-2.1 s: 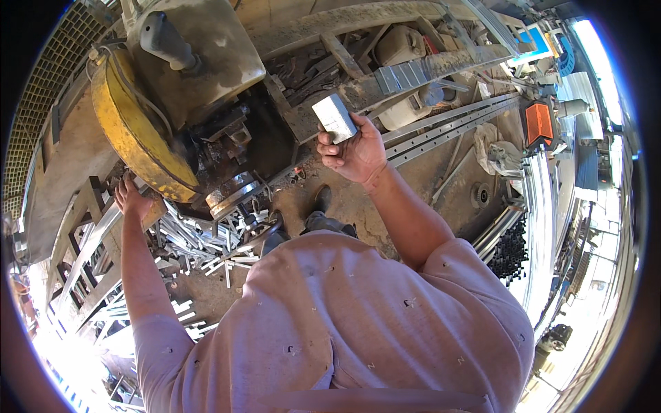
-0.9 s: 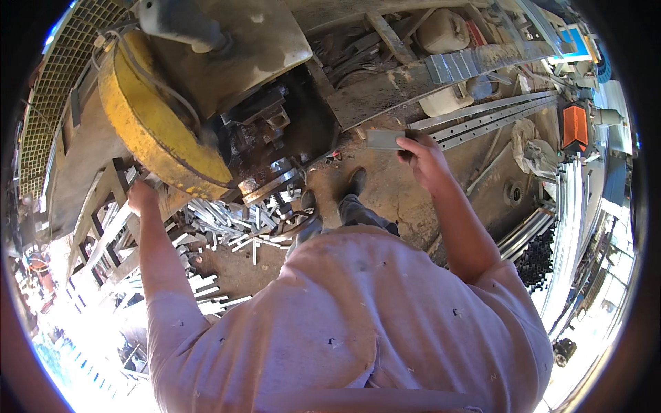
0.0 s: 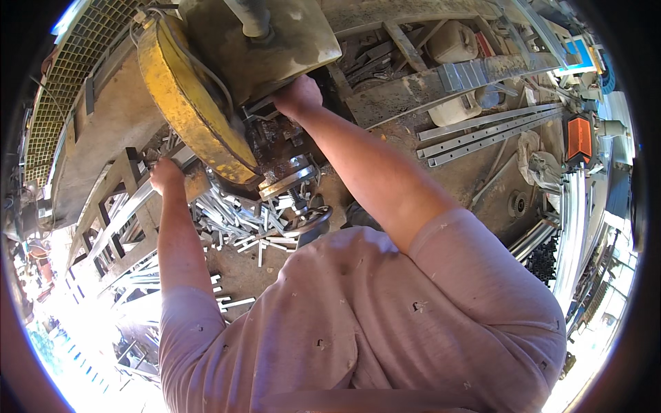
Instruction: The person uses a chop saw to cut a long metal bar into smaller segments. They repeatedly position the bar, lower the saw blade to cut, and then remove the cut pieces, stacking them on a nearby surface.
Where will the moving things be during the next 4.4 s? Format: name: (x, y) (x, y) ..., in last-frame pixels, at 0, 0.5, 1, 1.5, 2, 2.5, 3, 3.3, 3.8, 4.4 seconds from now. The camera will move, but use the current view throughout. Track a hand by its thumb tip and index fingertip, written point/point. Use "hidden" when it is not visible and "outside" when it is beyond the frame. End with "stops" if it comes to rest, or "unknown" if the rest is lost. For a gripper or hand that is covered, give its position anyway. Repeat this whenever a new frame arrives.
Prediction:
short rectangular metal tube piece: (264, 102) (267, 102) (262, 104) (263, 106) (264, 104) (266, 102) (266, 110) (269, 110) (271, 109) (291, 96)
right hand: (270, 86)/(283, 82) (281, 97)/(289, 86) (275, 107)/(277, 92) (276, 111)/(276, 96) (278, 116)/(279, 94) (279, 107)/(286, 85) (268, 130)/(271, 110) (269, 128)/(267, 112) (273, 124)/(274, 113) (311, 79)/(307, 79)

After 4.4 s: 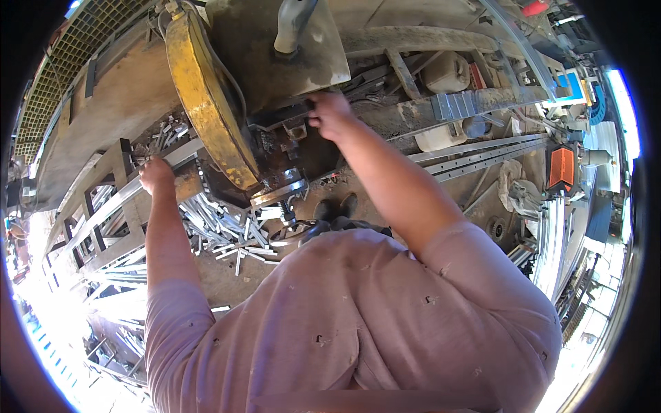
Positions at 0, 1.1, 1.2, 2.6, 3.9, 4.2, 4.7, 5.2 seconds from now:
short rectangular metal tube piece: (292, 110) (356, 128) (357, 128) (363, 123) stops
left hand: (158, 160)/(154, 163) (157, 156)/(153, 159) (157, 157)/(154, 159) (152, 158)/(151, 158) (162, 149)/(161, 150) (164, 147)/(164, 147) (165, 151)/(159, 138) (169, 156)/(161, 138)
right hand: (312, 96)/(307, 95) (366, 129)/(365, 127) (368, 127)/(366, 127) (400, 263)/(399, 264) (372, 266)/(374, 267) (374, 277)/(374, 278) (368, 281)/(369, 281) (367, 278)/(368, 278)

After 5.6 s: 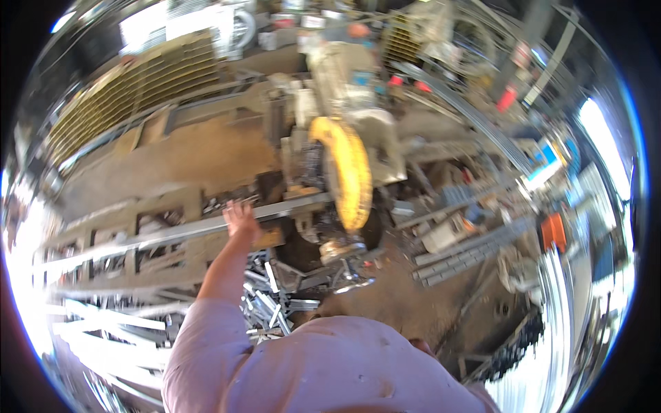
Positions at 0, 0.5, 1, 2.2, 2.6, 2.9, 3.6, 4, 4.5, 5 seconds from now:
left hand: (254, 229)/(246, 202) (259, 231)/(252, 201) (259, 233)/(249, 203) (246, 235)/(236, 205) (240, 233)/(233, 203) (236, 234)/(228, 202) (233, 238)/(226, 203) (238, 238)/(229, 204) stops
right hand: (402, 347)/(402, 344) (388, 306)/(388, 309) (389, 301)/(389, 305) (415, 320)/(412, 324) (412, 322)/(411, 326) (410, 324)/(409, 326) (409, 324)/(408, 327) (412, 320)/(412, 324) (415, 317)/(413, 320) (415, 314)/(415, 319)

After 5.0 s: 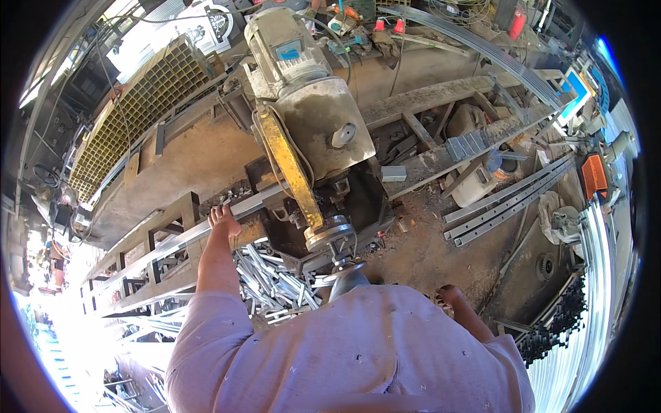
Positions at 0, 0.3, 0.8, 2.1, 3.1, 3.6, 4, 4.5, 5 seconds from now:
short rectangular metal tube piece: hidden hidden hidden hidden hidden (327, 171) (318, 175) (409, 139) (445, 150)
left hand: (236, 231)/(224, 204) (237, 230)/(224, 204) (232, 233)/(221, 204) (229, 234)/(218, 206) (231, 230)/(214, 204) (215, 240)/(206, 211) (214, 242)/(206, 214) stops
right hand: (435, 289)/(436, 293) (435, 290)/(435, 293) (431, 294)/(431, 297) (391, 291)/(393, 282) (387, 265)/(391, 250) (334, 182)/(337, 167) (320, 178)/(321, 170) (413, 155)/(412, 147) (444, 165)/(448, 162)

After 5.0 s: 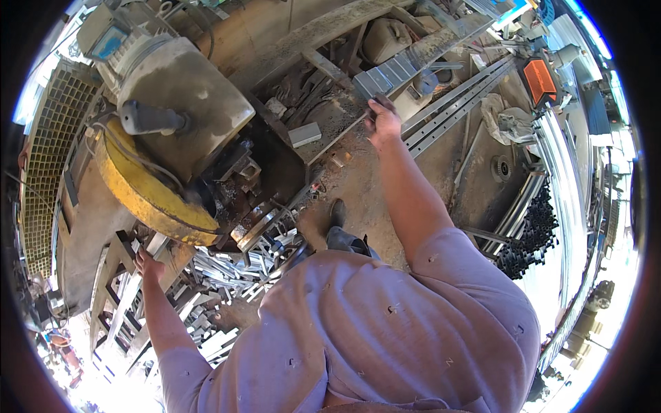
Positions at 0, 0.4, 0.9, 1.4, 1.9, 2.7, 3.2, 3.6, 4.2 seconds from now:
short rectangular metal tube piece: (305, 134) (306, 134) (269, 140) (221, 159) (219, 166) (221, 169) (221, 169) (218, 171) (224, 169)
left hand: (157, 267)/(140, 245) (150, 263)/(143, 254) (149, 252)/(147, 253) (153, 245)/(151, 246) (154, 247)/(152, 248) (154, 245)/(152, 247) (157, 239)/(153, 244) (157, 240)/(148, 243) (161, 236)/(154, 243)
right hand: (368, 102)/(373, 97) (321, 129)/(326, 131) (287, 135)/(286, 134) (227, 149)/(230, 149) (228, 158)/(228, 158) (233, 171)/(228, 165) (234, 171)/(228, 164) (230, 176)/(224, 167) (234, 172)/(226, 167)

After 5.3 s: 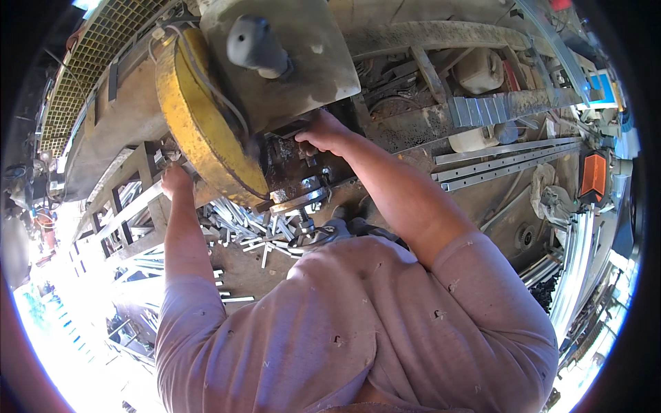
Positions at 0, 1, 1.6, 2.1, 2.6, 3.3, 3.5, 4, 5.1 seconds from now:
long square metal bar: (140, 203) (149, 195) stops
short rectangular metal tube piece: (288, 129) (364, 107) (386, 132) stops
left hand: (181, 166)/(177, 167) (181, 164)/(179, 166) (181, 159)/(181, 162) (182, 159)/(183, 161) (185, 162)/(180, 147) stops
right hand: (297, 138)/(294, 128) (379, 110)/(377, 111) (422, 172)/(419, 174) (420, 239)/(420, 241) (420, 254)/(419, 256) (412, 277)/(412, 276) (416, 276)/(415, 276) (414, 278)/(413, 279) (412, 272)/(410, 275)

